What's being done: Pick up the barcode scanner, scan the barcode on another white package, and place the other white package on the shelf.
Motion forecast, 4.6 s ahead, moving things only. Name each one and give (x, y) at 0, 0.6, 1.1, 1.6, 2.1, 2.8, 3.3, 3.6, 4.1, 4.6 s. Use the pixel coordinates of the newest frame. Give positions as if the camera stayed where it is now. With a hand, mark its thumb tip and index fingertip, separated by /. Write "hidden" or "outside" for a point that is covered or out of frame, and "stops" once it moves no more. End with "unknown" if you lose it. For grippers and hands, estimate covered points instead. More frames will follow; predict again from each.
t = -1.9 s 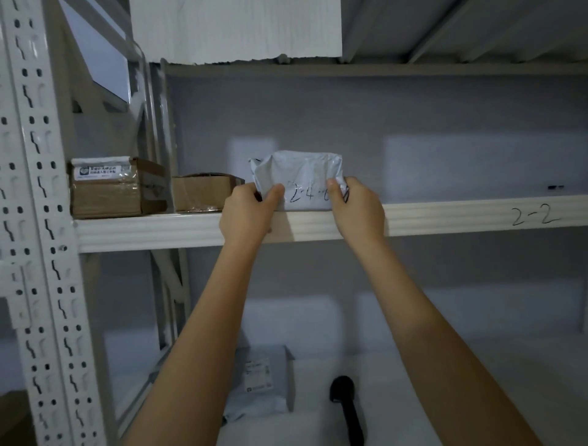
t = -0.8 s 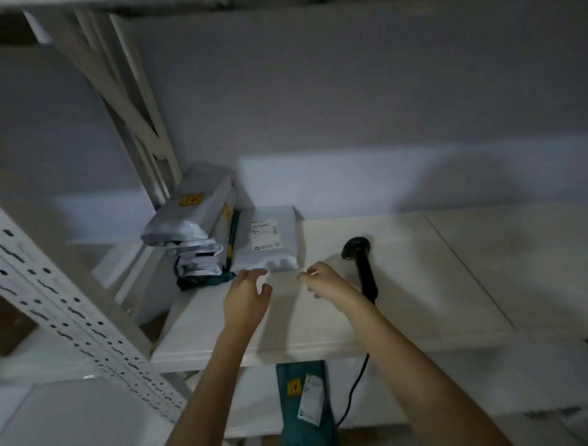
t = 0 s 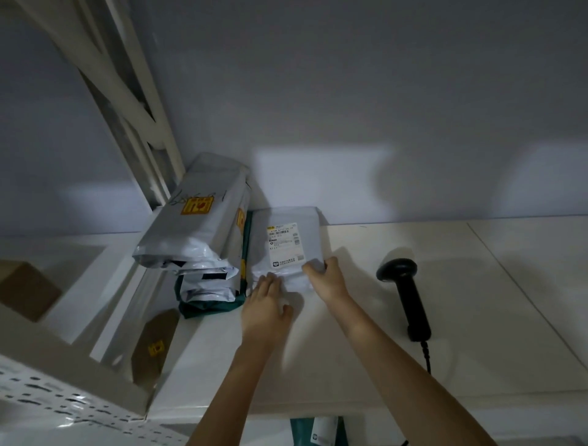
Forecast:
flat white package with shipping label: (286, 246) (322, 270) (350, 283) (341, 289) (339, 280) (357, 291) (358, 296) (364, 299) (358, 299) (373, 281)
black corded barcode scanner: (408, 295) (408, 295) (408, 295) (406, 294) (444, 269) (443, 293) (448, 307) (456, 304) (471, 266) (412, 284)
left hand: (287, 301)/(277, 270) (291, 275)/(263, 265) (338, 317)/(315, 286) (322, 310)/(302, 289) (315, 278)/(303, 257) (333, 266)/(329, 245) (329, 266)/(328, 250) (340, 276)/(328, 251) (328, 280)/(319, 261) (331, 285)/(331, 278)
right hand: (303, 266)/(316, 268) (352, 286)/(352, 277) (395, 323)/(396, 299) (402, 299)/(409, 297) (434, 282)/(433, 279) (459, 321)/(473, 325) (466, 336)/(485, 351) (477, 334)/(505, 346) (460, 275)/(462, 275) (402, 269)/(413, 272)

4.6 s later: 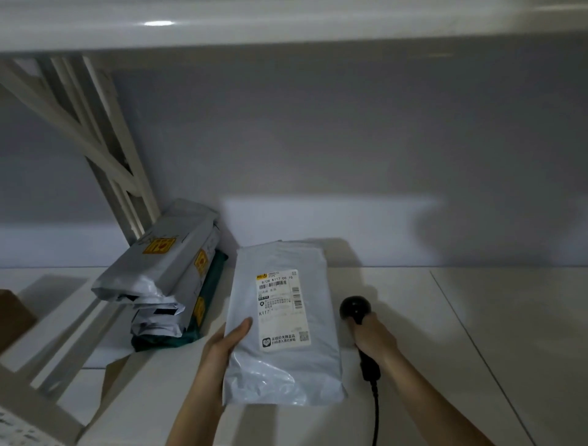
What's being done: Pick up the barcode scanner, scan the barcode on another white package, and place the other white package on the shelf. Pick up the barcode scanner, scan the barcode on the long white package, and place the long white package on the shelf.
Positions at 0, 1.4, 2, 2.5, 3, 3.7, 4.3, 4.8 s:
flat white package with shipping label: (282, 322) outside hidden hidden hidden outside outside outside
right hand: (345, 313)/(362, 317) outside unknown

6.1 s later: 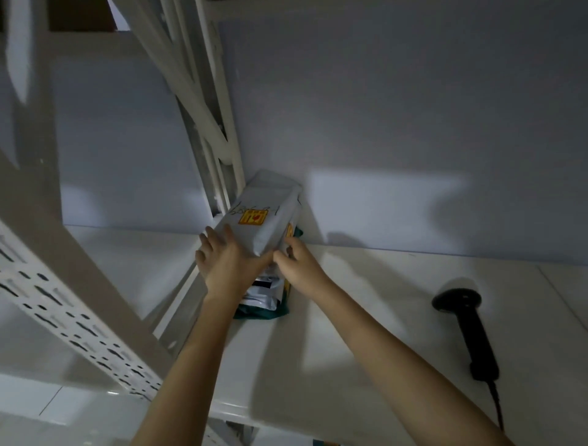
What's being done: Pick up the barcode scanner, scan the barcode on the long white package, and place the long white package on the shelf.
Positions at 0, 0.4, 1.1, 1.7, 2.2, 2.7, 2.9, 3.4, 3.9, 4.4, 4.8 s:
long white package with fragile stickers and handwriting: (259, 211) (257, 215) (327, 220) (363, 237) (385, 234) (414, 284) (420, 296) (406, 303) (386, 275) (413, 269) (410, 273)
black corded barcode scanner: (470, 328) (470, 328) (470, 328) (470, 328) (470, 328) (470, 328) (470, 328) (466, 321) (500, 313) (492, 325) (483, 326)
left hand: (282, 250)/(221, 225) (267, 247)/(228, 232) (344, 267)/(309, 239) (367, 275)/(362, 265) (369, 296)/(354, 256) (397, 308)/(372, 280) (412, 314)/(394, 290) (401, 324)/(380, 301) (387, 302)/(360, 277) (416, 303)/(391, 276) (414, 303)/(385, 278)
right hand: (274, 251)/(272, 242) (284, 252)/(278, 240) (357, 232)/(337, 232) (377, 251)/(372, 257) (404, 269)/(399, 267) (450, 303)/(435, 286) (457, 313)/(446, 296) (452, 319)/(460, 328) (471, 321)/(477, 323) (474, 343)/(477, 347) (469, 346)/(479, 354)

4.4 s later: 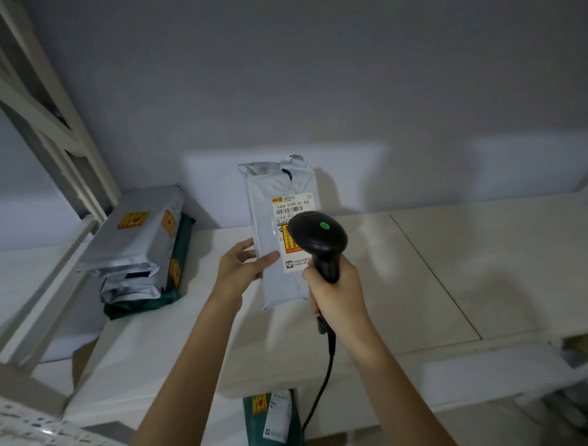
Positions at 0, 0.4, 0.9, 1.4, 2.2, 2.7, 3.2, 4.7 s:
long white package with fragile stickers and handwriting: (283, 230) (281, 234) (268, 252) (279, 268) (410, 292) outside hidden hidden
black corded barcode scanner: (322, 256) (317, 258) (332, 256) (328, 273) (329, 283) stops
left hand: (278, 255)/(260, 238) (276, 256)/(257, 242) (259, 267)/(242, 257) (264, 275)/(255, 275) (344, 301)/(339, 282) unknown
right hand: (309, 272)/(311, 274) (306, 275)/(309, 279) (322, 249)/(327, 255) (319, 264)/(320, 275) unknown

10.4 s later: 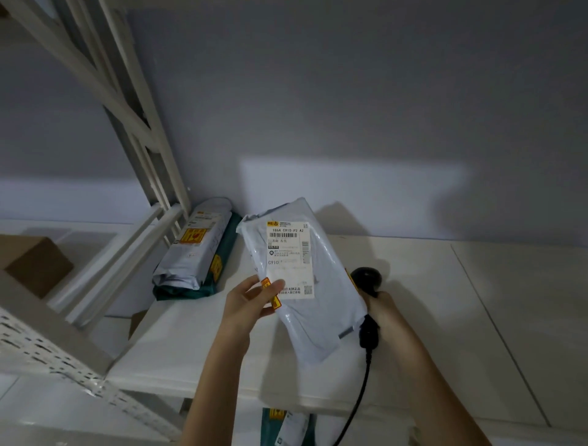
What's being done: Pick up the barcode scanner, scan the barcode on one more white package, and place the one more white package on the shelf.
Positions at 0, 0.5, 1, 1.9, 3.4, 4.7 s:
white package with fragile stickers and slanted label: (301, 279) (303, 260) (312, 244) (284, 277) outside hidden
black corded barcode scanner: (368, 303) (368, 276) (358, 273) (383, 300) outside hidden
left hand: (283, 283)/(277, 274) (293, 274)/(287, 262) (314, 274)/(306, 262) (270, 292)/(264, 283) outside unknown
right hand: (352, 290)/(354, 304) (348, 279)/(352, 286) (339, 278)/(345, 290) (370, 293)/(375, 301) outside unknown

